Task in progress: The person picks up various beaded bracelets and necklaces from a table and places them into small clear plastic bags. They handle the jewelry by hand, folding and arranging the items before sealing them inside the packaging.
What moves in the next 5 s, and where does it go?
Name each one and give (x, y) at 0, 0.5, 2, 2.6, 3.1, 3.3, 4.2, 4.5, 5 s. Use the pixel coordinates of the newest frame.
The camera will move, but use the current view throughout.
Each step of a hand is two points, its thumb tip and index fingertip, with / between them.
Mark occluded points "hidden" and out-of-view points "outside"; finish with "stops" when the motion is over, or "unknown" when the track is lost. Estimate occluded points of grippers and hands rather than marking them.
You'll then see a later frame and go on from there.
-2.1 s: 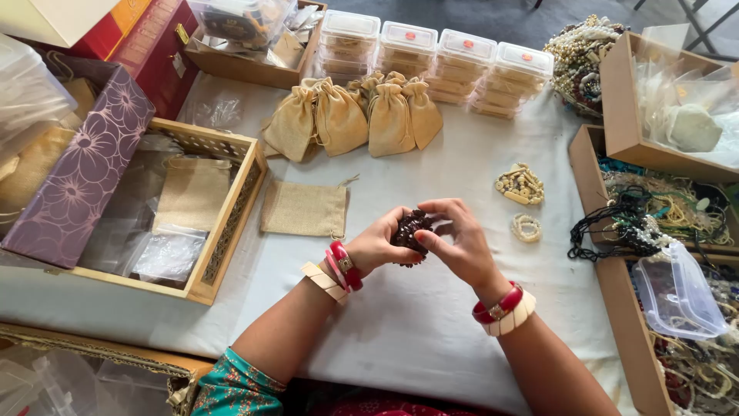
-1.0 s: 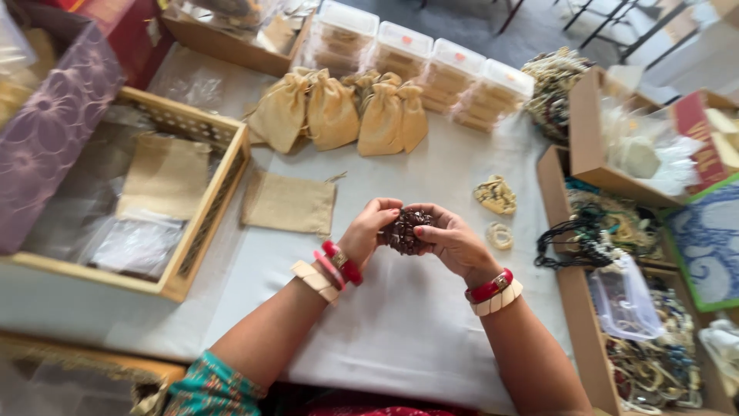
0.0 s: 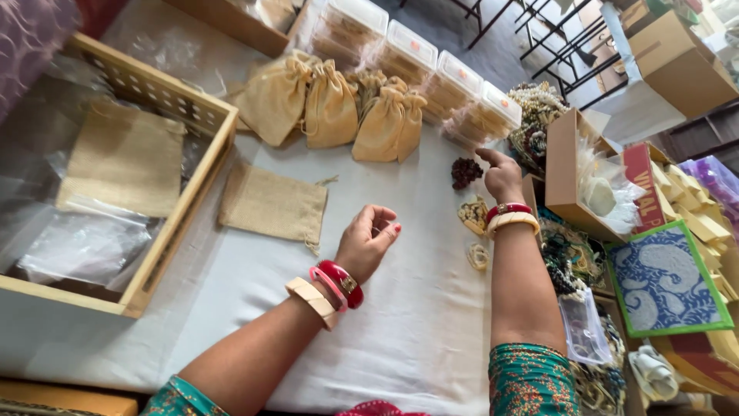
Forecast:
dark red bead necklace: (465, 173) (447, 163) (469, 170) stops
white and black pearl necklace: (563, 281) (563, 281) (563, 281) (594, 276) (621, 271) (688, 253) (389, 256) (416, 265) (451, 264)
left hand: (397, 225)/(391, 218) (402, 227)/(395, 219) (409, 240)/(400, 230) (396, 232)/(393, 228) (399, 233)/(395, 229) (400, 235)/(397, 228) (386, 224)/(384, 215) (421, 255)/(419, 245) (420, 276)/(426, 263)
right hand: (495, 170)/(480, 147) (447, 172)/(451, 139) (517, 151)/(509, 143) (557, 281)/(562, 259) (648, 267)/(636, 246) (696, 261)/(699, 233) (399, 282)/(398, 249) (411, 261)/(416, 245) (475, 237)/(481, 228)

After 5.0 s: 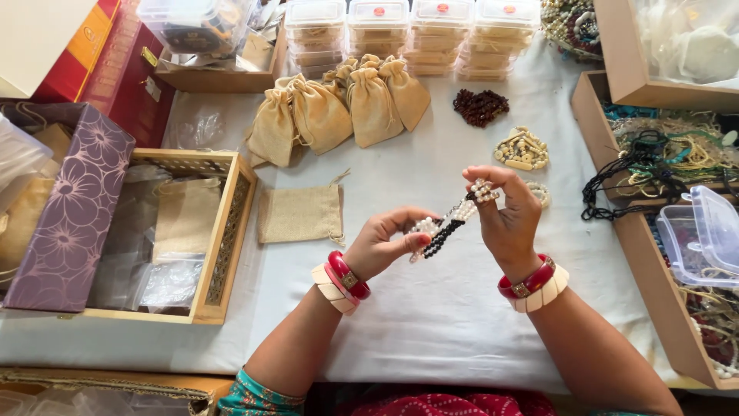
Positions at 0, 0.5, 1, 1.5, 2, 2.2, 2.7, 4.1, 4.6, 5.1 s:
white and black pearl necklace: (450, 220) (412, 240) (406, 222) (379, 213) (388, 228) (393, 240) (406, 234) (522, 252) (537, 258) (537, 258)
black multi-strand bead necklace: (624, 179) (624, 179) (624, 179) (624, 179) (624, 179) (624, 179) (624, 179) (624, 179) (607, 202) outside
left hand: (426, 239)/(438, 223) (413, 231)/(419, 213) (404, 215)/(410, 188) (367, 189)/(369, 159) (372, 184)/(391, 202) (389, 195)/(399, 214) (394, 203)/(409, 204) (405, 206)/(407, 203) stops
right hand: (473, 184)/(473, 172) (420, 233)/(409, 220) (405, 237)/(397, 199) (397, 246)/(378, 232) (411, 236)/(396, 233) (410, 240)/(406, 215) (428, 228)/(413, 211) (524, 250)/(529, 211) (627, 175)/(614, 169) outside

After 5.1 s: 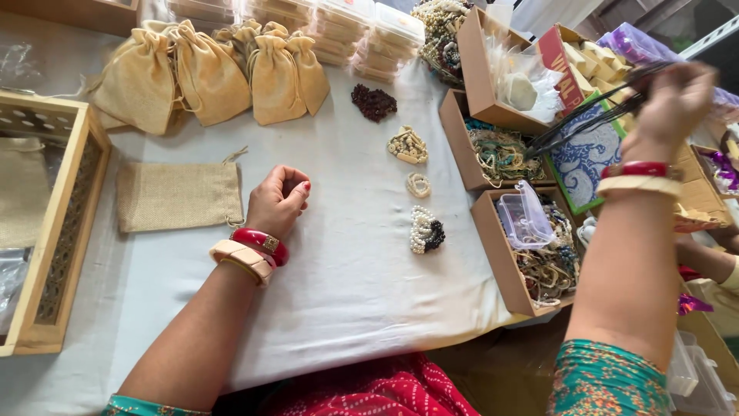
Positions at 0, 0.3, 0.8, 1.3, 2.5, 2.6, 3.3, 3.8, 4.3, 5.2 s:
black multi-strand bead necklace: (612, 102) (635, 81) (338, 193) (308, 193) (312, 205) (293, 182) (295, 209) (296, 219) (302, 216) (295, 228)
left hand: (307, 183)/(306, 183) (312, 180)/(308, 180) (307, 177)/(318, 188) (277, 169)/(294, 181) (299, 193)/(318, 191) (290, 180)/(307, 162) (307, 206)/(301, 212) (292, 191)/(301, 206) (298, 203)/(295, 209) (291, 204)/(275, 206)
right hand: (672, 63)/(674, 61) (686, 15)/(674, 29) (361, 154)/(364, 151) (317, 198)/(311, 192) (318, 201)/(313, 192) (306, 212)/(298, 203) (317, 210)/(326, 176) (307, 222)/(294, 195) (295, 236)/(299, 202) (291, 231)/(299, 210)

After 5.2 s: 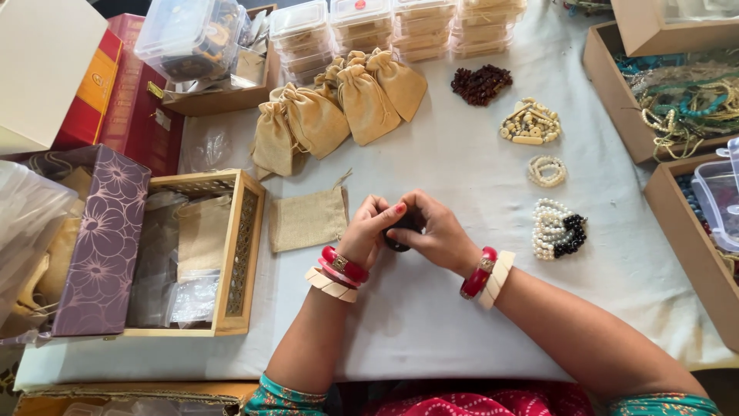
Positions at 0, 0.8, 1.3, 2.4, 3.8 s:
black multi-strand bead necklace: (402, 229) (486, 197) stops
left hand: (396, 206)/(387, 208) (358, 193)/(345, 193) (379, 200)/(334, 170) (257, 193)/(239, 192) (412, 211)/(380, 167)
right hand: (392, 235)/(399, 214) (488, 161)/(481, 148) (417, 222)/(427, 163) (391, 234)/(381, 230) (414, 217)/(401, 200)

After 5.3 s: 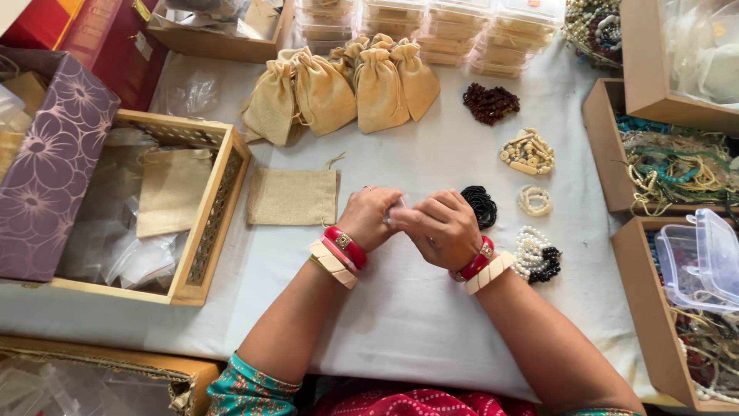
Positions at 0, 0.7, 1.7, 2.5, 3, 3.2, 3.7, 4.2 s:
small cream bead bracelet: (533, 201) (533, 201) (533, 201) (508, 199) (430, 212) (431, 225) (430, 212) (440, 223)
small clear plastic bag: (397, 210) (404, 206) (403, 207) (417, 220) (414, 213) (421, 220) (427, 218) (439, 224)
left hand: (406, 222)/(398, 209) (405, 216)/(410, 196) (434, 219)/(415, 198) (434, 233)/(425, 211) (437, 222)/(418, 198) (435, 218)/(421, 196) (420, 210)/(424, 196) (425, 217)/(427, 203)
right hand: (401, 222)/(397, 215) (403, 220)/(394, 218) (570, 185)/(571, 178) (518, 194)/(519, 185) (444, 206)/(435, 196) (438, 218)/(431, 213) (445, 206)/(442, 195) (434, 218)/(437, 208)

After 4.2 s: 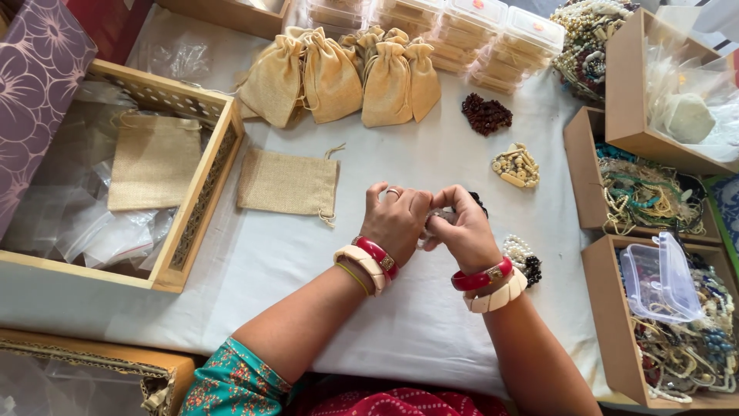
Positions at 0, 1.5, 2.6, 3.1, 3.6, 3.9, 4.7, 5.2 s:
small cream bead bracelet: (436, 221) (420, 225) (421, 218) (413, 220) (418, 208) (422, 210) (355, 150) hidden
small clear plastic bag: (433, 222) (421, 224) (422, 213) (414, 217) (419, 204) (422, 206) (361, 149) hidden
left hand: (420, 214)/(424, 200) (440, 243)/(436, 223) (424, 208)/(432, 203) (416, 193)/(417, 198) (424, 211)/(419, 191) (411, 208)/(409, 184) (342, 108)/(323, 92) (387, 177)/(354, 118)
right hand: (429, 216)/(431, 205) (417, 242)/(427, 221) (442, 202)/(445, 191) (436, 209)/(434, 207) (437, 201)/(433, 196) (441, 198)/(440, 197) (473, 183)/(468, 166) (465, 182)/(465, 168)

